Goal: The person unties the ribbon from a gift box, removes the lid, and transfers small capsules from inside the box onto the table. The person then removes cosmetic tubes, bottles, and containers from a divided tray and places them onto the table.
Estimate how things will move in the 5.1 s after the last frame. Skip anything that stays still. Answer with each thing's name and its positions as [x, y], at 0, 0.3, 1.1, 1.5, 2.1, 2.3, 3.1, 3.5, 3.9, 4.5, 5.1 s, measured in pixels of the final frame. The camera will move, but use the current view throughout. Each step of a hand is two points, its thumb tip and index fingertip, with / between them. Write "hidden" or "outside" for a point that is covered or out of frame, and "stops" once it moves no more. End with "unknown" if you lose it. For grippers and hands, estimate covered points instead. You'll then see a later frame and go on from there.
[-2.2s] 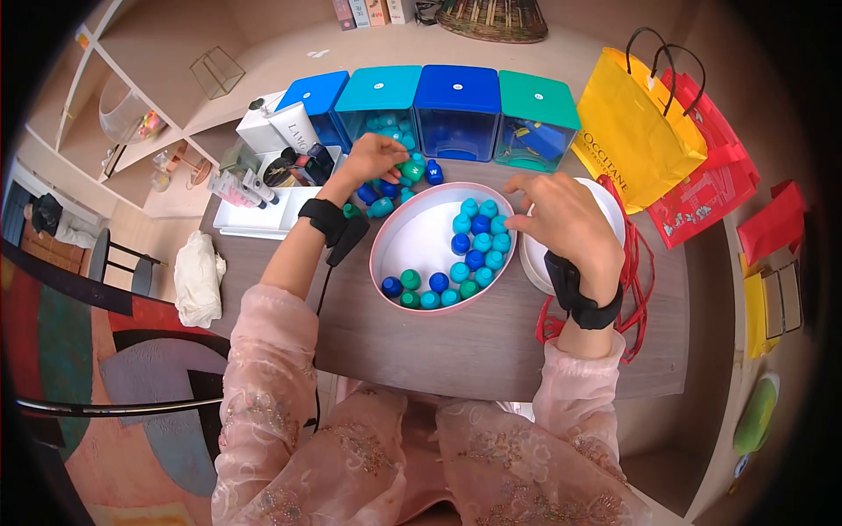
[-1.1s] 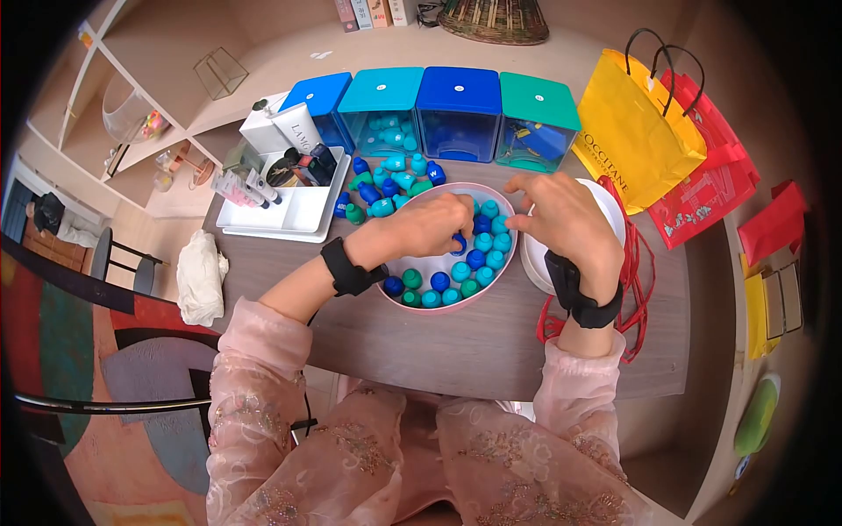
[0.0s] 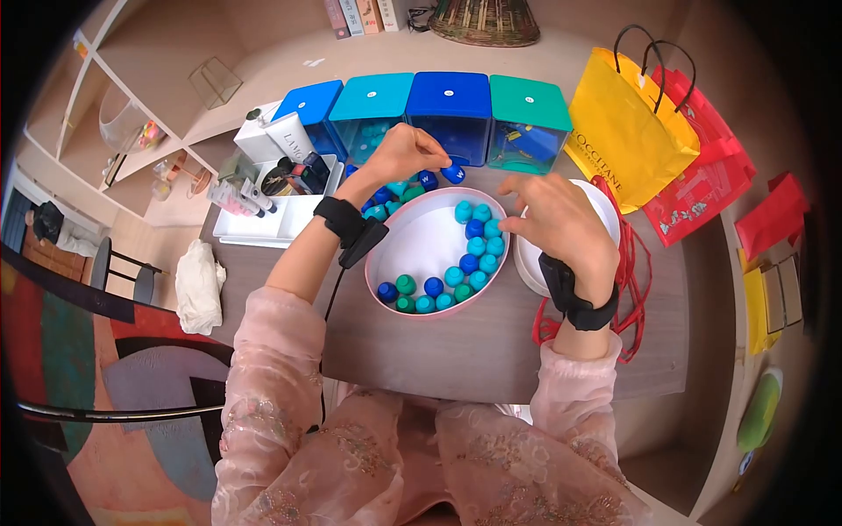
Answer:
dark blue capsule: [433, 287] [433, 287] [433, 287] [433, 287] [435, 281] [434, 259] [409, 179] stops
green capsule: [405, 284] [405, 284] [408, 285] [418, 285] hidden hidden [419, 270] [422, 231] [385, 164] [387, 176] [387, 176]
left hand: [445, 164]/[446, 161] [444, 170]/[443, 167] [406, 285]/[418, 270] [420, 292]/[436, 274] [426, 285]/[435, 276] [422, 259]/[429, 248] [419, 262]/[421, 245] [412, 247]/[418, 227] [383, 176]/[380, 159] [390, 295]/[401, 285] [391, 302]/[403, 295]

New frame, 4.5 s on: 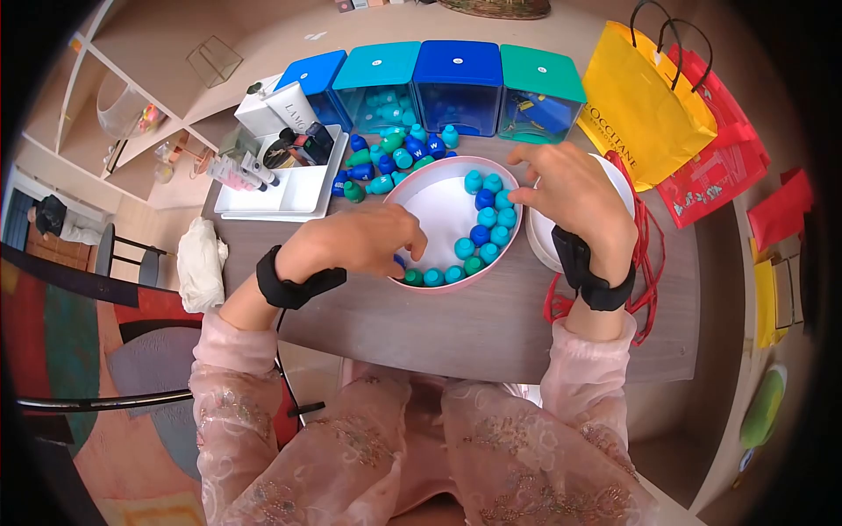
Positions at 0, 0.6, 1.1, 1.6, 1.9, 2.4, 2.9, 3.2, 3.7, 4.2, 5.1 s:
green capsule: [413, 277] [413, 277] [417, 273] [426, 229] [397, 129] [378, 138] [378, 138] [378, 138] [378, 138] [378, 138] hidden
dark blue capsule: [397, 263] [405, 264] [406, 258] [415, 253] [415, 253] [415, 253] [421, 265] [415, 259] [425, 269] [421, 249] [387, 141]
turquoise capsule: [433, 277] [433, 277] [433, 277] [436, 255] [439, 276] [439, 276] [439, 276] [439, 276] [439, 276] [453, 261] hidden
left hand: [396, 268]/[408, 257] [398, 275]/[411, 267] [409, 273]/[422, 265] [408, 224]/[420, 219] [387, 138]/[390, 130] [409, 247]/[422, 224] [416, 284]/[425, 269] [413, 276]/[419, 265] [421, 290]/[424, 276] [422, 269]/[427, 257] [439, 210]/[450, 191]

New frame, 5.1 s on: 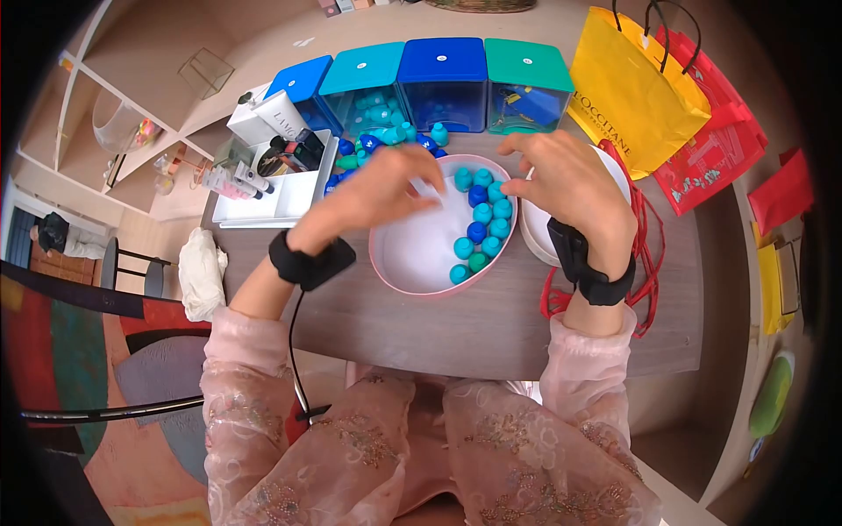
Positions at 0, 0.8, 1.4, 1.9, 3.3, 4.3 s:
turquoise capsule: [459, 274] [459, 271] [402, 142] hidden hidden hidden
green capsule: [478, 262] [478, 262] [478, 262] [478, 262] [456, 265] hidden
turquoise capsule: [491, 246] [491, 246] [491, 246] [491, 246] [472, 272] hidden
dark blue capsule: [476, 231] [476, 231] [476, 231] [476, 231] [461, 255] hidden
left hand: [426, 209]/[437, 190] [448, 273]/[463, 266] [388, 153]/[395, 137] [405, 187]/[407, 166] [456, 280]/[478, 269] [379, 142]/[385, 114]

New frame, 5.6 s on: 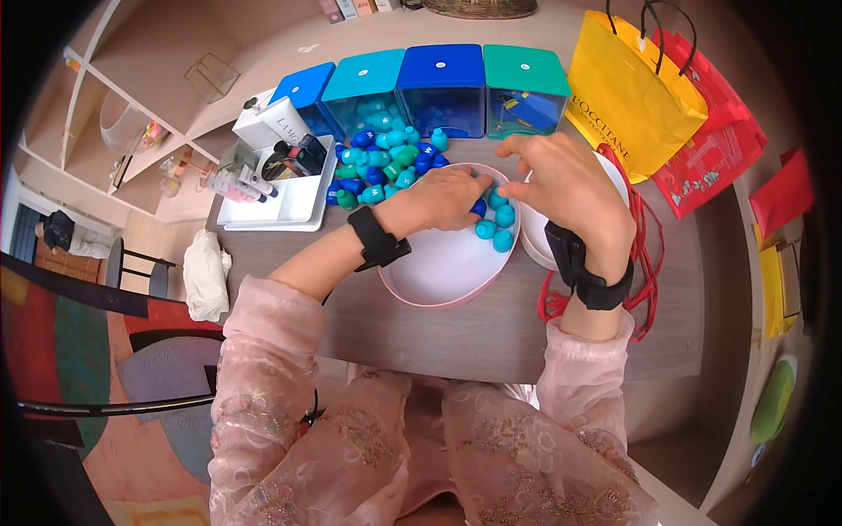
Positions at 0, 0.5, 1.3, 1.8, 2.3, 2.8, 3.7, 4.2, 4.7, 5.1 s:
turquoise capsule: hidden [470, 208] [378, 128] hidden hidden hidden hidden hidden hidden hidden
dark blue capsule: [479, 208] [479, 208] [479, 208] [449, 174] [425, 150] [406, 131] hidden hidden hidden hidden
turquoise capsule: [485, 229] [485, 229] [485, 229] [490, 226] [477, 219] [422, 137] [468, 156] [468, 156] hidden hidden
turquoise capsule: [497, 200] [497, 200] [497, 200] [497, 200] [497, 200] [497, 200] [505, 205] [508, 208] [460, 139] [440, 137]
turquoise capsule: [505, 216] [505, 216] [505, 216] [505, 216] [505, 216] [505, 216] [505, 227] [499, 234] [474, 146] [457, 150]
turquoise capsule: [503, 241] [503, 241] [503, 241] [503, 241] [503, 241] [503, 241] [502, 247] [502, 248] [485, 156] [472, 156]
left hand: [472, 215]/[488, 184] [466, 220]/[482, 201] [384, 139]/[387, 116] [486, 242]/[496, 208] [471, 232]/[480, 214] [417, 148]/[416, 128] [489, 257]/[518, 223] [488, 260]/[505, 241] [471, 169]/[479, 149] [442, 151]/[444, 132]

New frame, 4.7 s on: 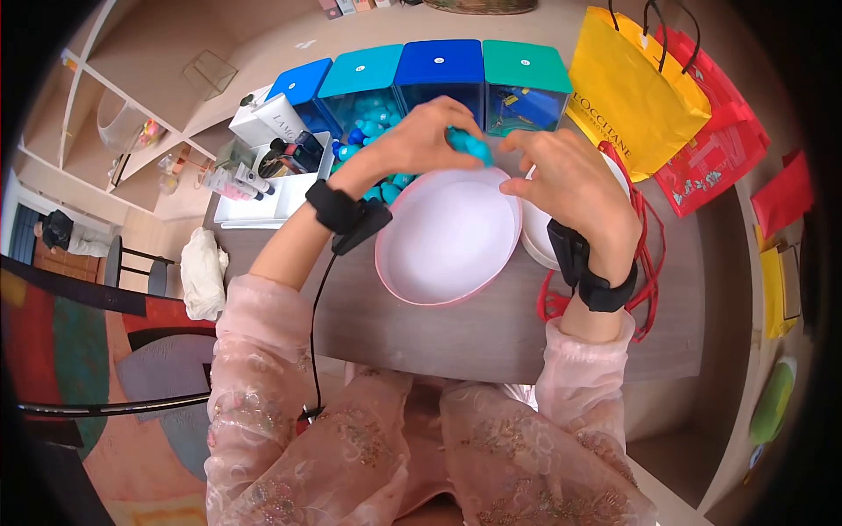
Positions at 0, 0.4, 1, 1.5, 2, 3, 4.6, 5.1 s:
pink oval gift box: [449, 234] [449, 234] [449, 244] [494, 258] [551, 235] [552, 246] stops
turquoise capsule: [457, 137] [437, 135] hidden hidden hidden hidden hidden hidden
turquoise capsule: [470, 145] [452, 148] hidden hidden hidden hidden hidden hidden
dark rectangular lipstick carton: [304, 158] [304, 158] [304, 158] [304, 158] [304, 158] [288, 152] [432, 183] [440, 184]
left hand: [469, 167]/[477, 146] [440, 148]/[442, 128] [395, 239]/[384, 237] [449, 239]/[433, 242] [442, 227]/[444, 222] [290, 158]/[280, 148] [430, 174]/[425, 162] [456, 181]/[448, 163]
right hand: [510, 183]/[510, 147] [512, 181]/[512, 144] [512, 191]/[506, 149] [500, 230]/[497, 189] [417, 279]/[399, 234] [500, 209]/[496, 149] [509, 203]/[509, 146] unknown

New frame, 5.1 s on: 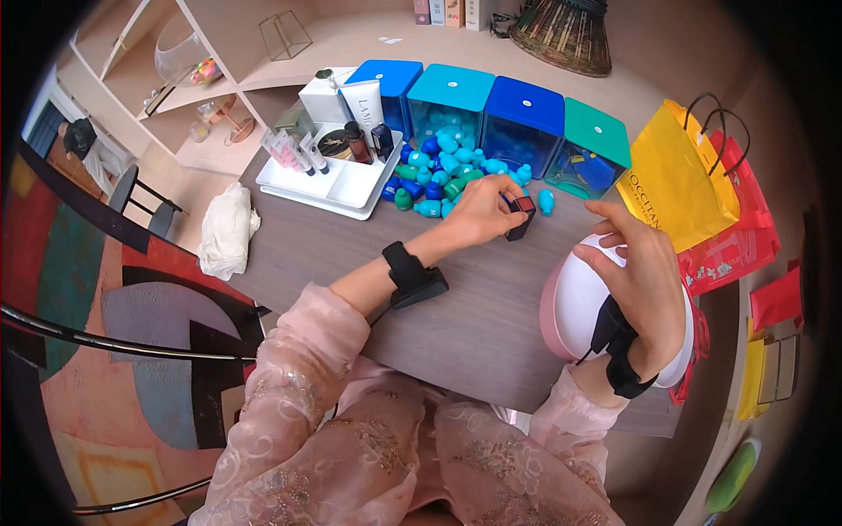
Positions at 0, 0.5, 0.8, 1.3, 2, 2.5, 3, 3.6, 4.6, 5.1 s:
dark rectangular lipstick carton: [520, 218] [537, 242] stops
glossy navy lipstick tube: [383, 141] [383, 141] [381, 134] [426, 141] [534, 192] [569, 225] stops
amber bottle with black cap: [358, 142] [358, 142] [358, 142] [358, 142] [358, 142] [360, 139] [358, 139] [550, 194] [564, 215] [564, 215]
white La Mer tube: [364, 107] [364, 107] [364, 107] [364, 107] [364, 107] [364, 107] [364, 107] [364, 107] [363, 106] [383, 101]
left hand: [522, 218]/[517, 200] [503, 215]/[497, 207] [390, 136]/[380, 125] [426, 153]/[427, 131] [534, 225]/[547, 214] [377, 121]/[360, 112] [367, 140]/[344, 119] [550, 206]/[548, 165] [384, 119]/[343, 102] [402, 115]/[370, 99]

